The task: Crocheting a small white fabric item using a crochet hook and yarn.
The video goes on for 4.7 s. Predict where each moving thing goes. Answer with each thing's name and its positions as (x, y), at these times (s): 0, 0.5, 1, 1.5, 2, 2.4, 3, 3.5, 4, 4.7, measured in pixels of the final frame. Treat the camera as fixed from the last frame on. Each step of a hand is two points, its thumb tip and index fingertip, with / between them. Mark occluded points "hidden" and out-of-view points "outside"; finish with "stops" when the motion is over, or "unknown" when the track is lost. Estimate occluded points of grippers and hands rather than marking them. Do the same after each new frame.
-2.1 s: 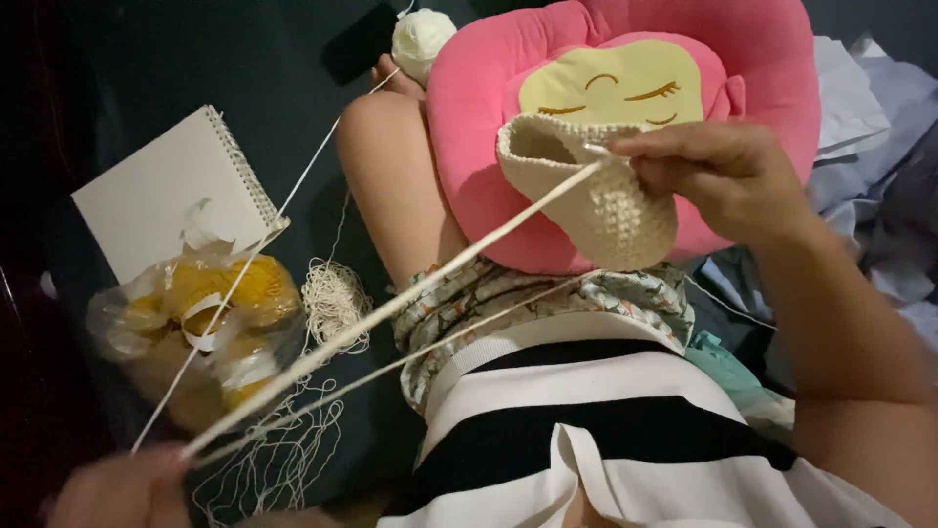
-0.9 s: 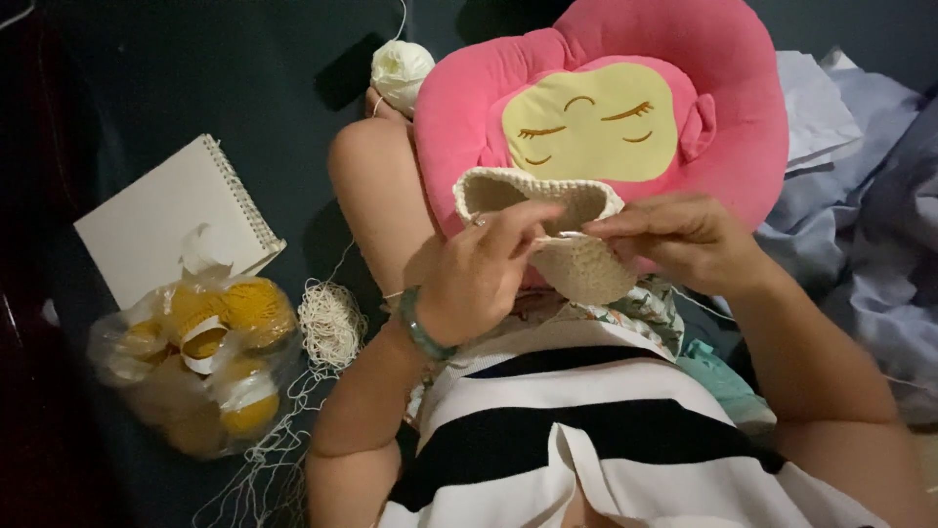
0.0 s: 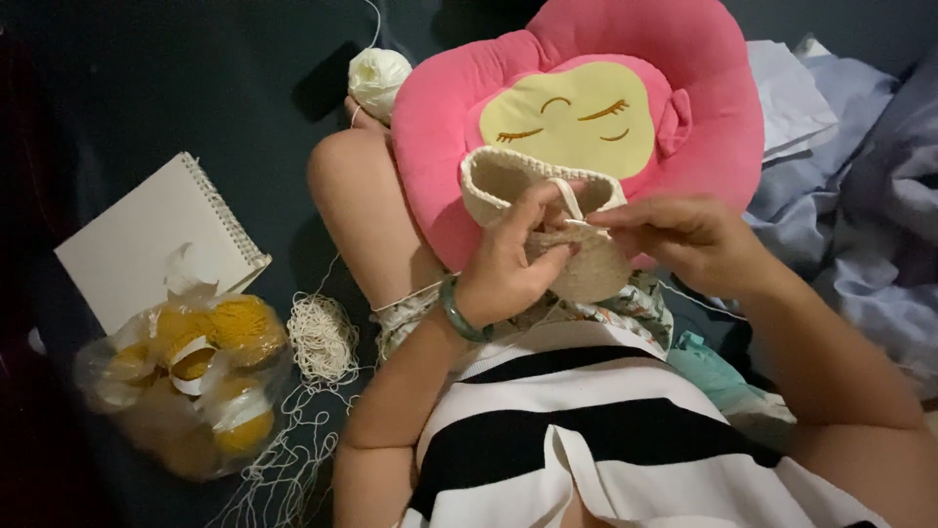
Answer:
cream crocheted pouch: (554, 220) (534, 222) (505, 190) (507, 185) (524, 209) (544, 218) (547, 221) (540, 234) stops
metal crochet hook: (586, 224) (577, 248) (560, 227) (554, 203) (583, 235) (582, 213) (598, 235) (602, 245) (615, 267) (568, 244)
white yarn strand: (566, 195) (560, 211) (549, 198) (525, 179) (543, 196) (553, 201) (550, 207) (574, 216) (580, 239) (551, 219)
left hand: (566, 255)/(577, 187) (549, 261)/(559, 203) (549, 221)/(560, 194) (550, 225)/(530, 178) (537, 241)/(556, 205) (553, 241)/(567, 206) (580, 244)/(575, 236) (569, 268)/(564, 251) (551, 279)/(558, 279) (548, 259)/(558, 236)
right hand: (638, 247)/(600, 222) (632, 265)/(592, 245) (606, 258)/(563, 229) (566, 222)/(570, 210) (623, 257)/(602, 245) (600, 244)/(578, 218) (609, 252)/(605, 236) (637, 264)/(620, 252) (663, 269)/(647, 265) (614, 260)/(581, 244)

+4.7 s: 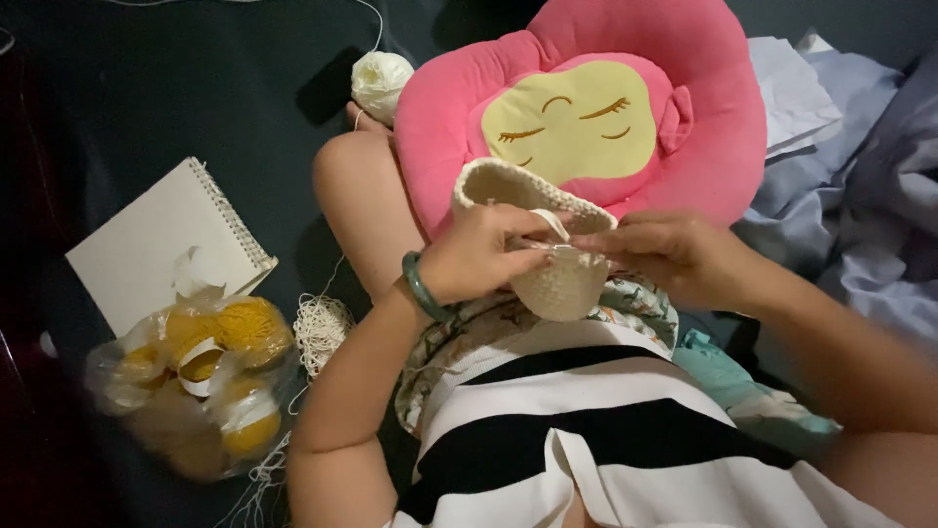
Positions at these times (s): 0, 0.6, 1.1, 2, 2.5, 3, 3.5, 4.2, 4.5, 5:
cream crocheted pouch: (542, 238) (501, 192) (493, 183) (532, 203) (526, 206) (537, 225) (546, 230) (534, 238) (535, 237) (495, 201)
metal crochet hook: (569, 245) (551, 224) (549, 194) (574, 215) (589, 241) (593, 246) (617, 267) (554, 243) (558, 247) (548, 223)
white yarn strand: (551, 220) (529, 208) (516, 187) (544, 206) (539, 214) (570, 224) (584, 252) (553, 225) (545, 225) (526, 209)
left hand: (548, 260)/(559, 237) (541, 234)/(547, 220) (548, 213)/(536, 181) (559, 235)/(560, 210) (575, 252)/(571, 212) (552, 270)/(577, 245) (566, 287)/(552, 286) (532, 265)/(555, 248) (537, 261)/(550, 239) (521, 240)/(541, 201)
right hand: (615, 260)/(582, 245) (614, 255)/(563, 230) (563, 210)/(560, 194) (596, 242)/(574, 219) (609, 249)/(598, 235) (631, 258)/(613, 247) (657, 274)/(637, 260) (588, 253)/(557, 241) (608, 251)/(569, 249) (611, 268)/(556, 222)

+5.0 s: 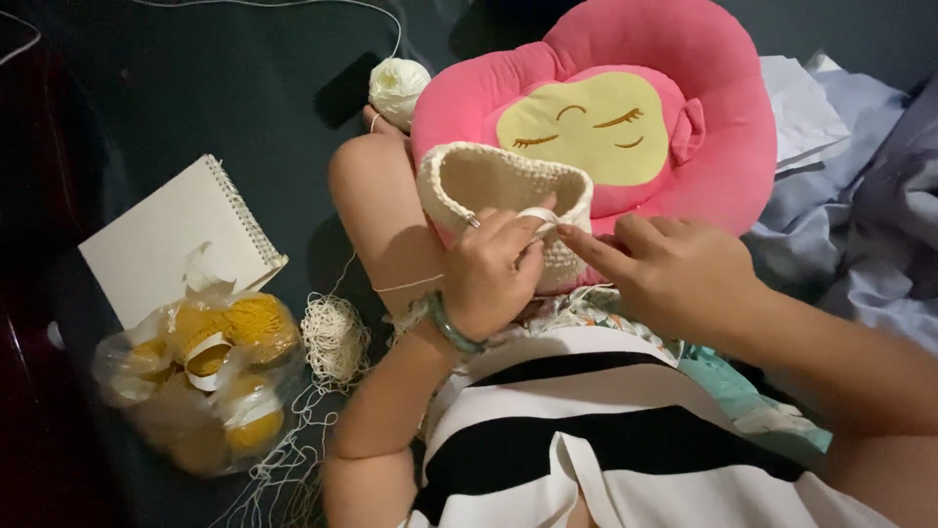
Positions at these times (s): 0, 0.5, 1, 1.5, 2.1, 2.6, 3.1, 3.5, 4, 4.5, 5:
cream crocheted pouch: (507, 205) (493, 192) (508, 213) (511, 215) (528, 227) (519, 243) (527, 243) (524, 246) (499, 213) (517, 196) (530, 225)
metal crochet hook: (558, 229) (541, 200) (558, 227) (558, 221) (588, 251) (598, 265) (567, 256) (553, 260) (549, 234) (550, 224) (565, 237)
white yarn strand: (538, 214) (513, 190) (539, 207) (537, 215) (541, 222) (575, 244) (569, 235) (537, 237) (524, 220) (516, 193) (548, 217)
left hand: (531, 244)/(553, 206) (537, 215)/(528, 194) (542, 234)/(548, 223) (546, 240)/(554, 210) (558, 260)/(561, 251) (552, 291)/(555, 282) (555, 283)/(560, 265) (533, 269)/(538, 254) (536, 244)/(542, 226) (534, 234)/(534, 187) (547, 247)/(555, 234)
right hand: (619, 275)/(567, 227) (559, 223)/(544, 208) (616, 238)/(566, 223) (588, 244)/(559, 217) (608, 261)/(594, 244) (641, 277)/(615, 265) (602, 274)/(577, 257) (607, 271)/(568, 265) (606, 262)/(561, 239) (571, 232)/(556, 221) (608, 257)/(569, 231)

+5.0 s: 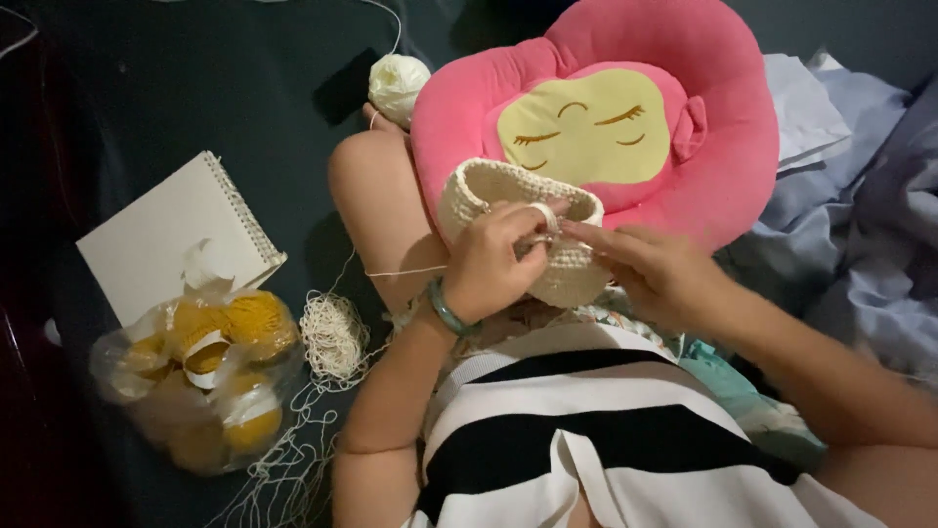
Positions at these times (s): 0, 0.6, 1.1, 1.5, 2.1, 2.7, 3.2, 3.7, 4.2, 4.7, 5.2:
cream crocheted pouch: (528, 223) (528, 221) (526, 239) (514, 247) (525, 246) (522, 227) (493, 183) (512, 204) (523, 203) (529, 215) (530, 237)
metal crochet hook: (563, 235) (580, 249) (590, 249) (603, 265) (553, 249) (551, 239) (538, 204) (563, 222) (561, 210) (582, 237) (587, 246)
white yarn strand: (545, 214) (538, 215) (560, 224) (578, 242) (556, 224) (531, 216) (516, 197) (526, 199) (542, 207) (533, 212) (562, 220)
left hand: (544, 245)/(553, 232) (572, 255)/(568, 233) (560, 274)/(581, 240) (551, 282)/(569, 280) (542, 270)/(549, 254) (541, 251)/(540, 241) (524, 211)/(524, 171) (530, 241)/(544, 212) (551, 230)/(559, 224) (568, 247)/(568, 220) (553, 275)/(551, 256)
right hand: (606, 255)/(567, 229) (599, 264)/(588, 242) (630, 266)/(605, 252) (636, 273)/(622, 260) (594, 258)/(567, 250) (616, 256)/(562, 243) (558, 221)/(546, 204) (597, 235)/(576, 230) (585, 241)/(566, 211) (599, 252)/(590, 236) (624, 262)/(607, 250)

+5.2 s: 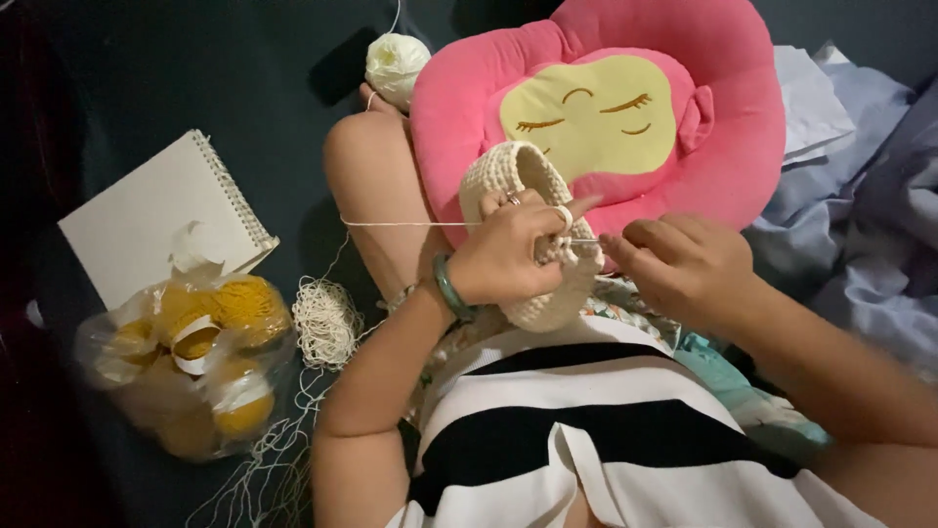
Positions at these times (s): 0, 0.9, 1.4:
cream crocheted pouch: (531, 232) (523, 243) (515, 217)
metal crochet hook: (589, 242) (547, 240) (543, 224)
white yarn strand: (564, 216) (540, 221) (522, 202)
left hand: (553, 271)/(551, 251) (532, 271)/(528, 248) (531, 243)/(529, 221)
right hand: (626, 259)/(609, 247) (578, 253)/(554, 239) (609, 240)/(556, 226)

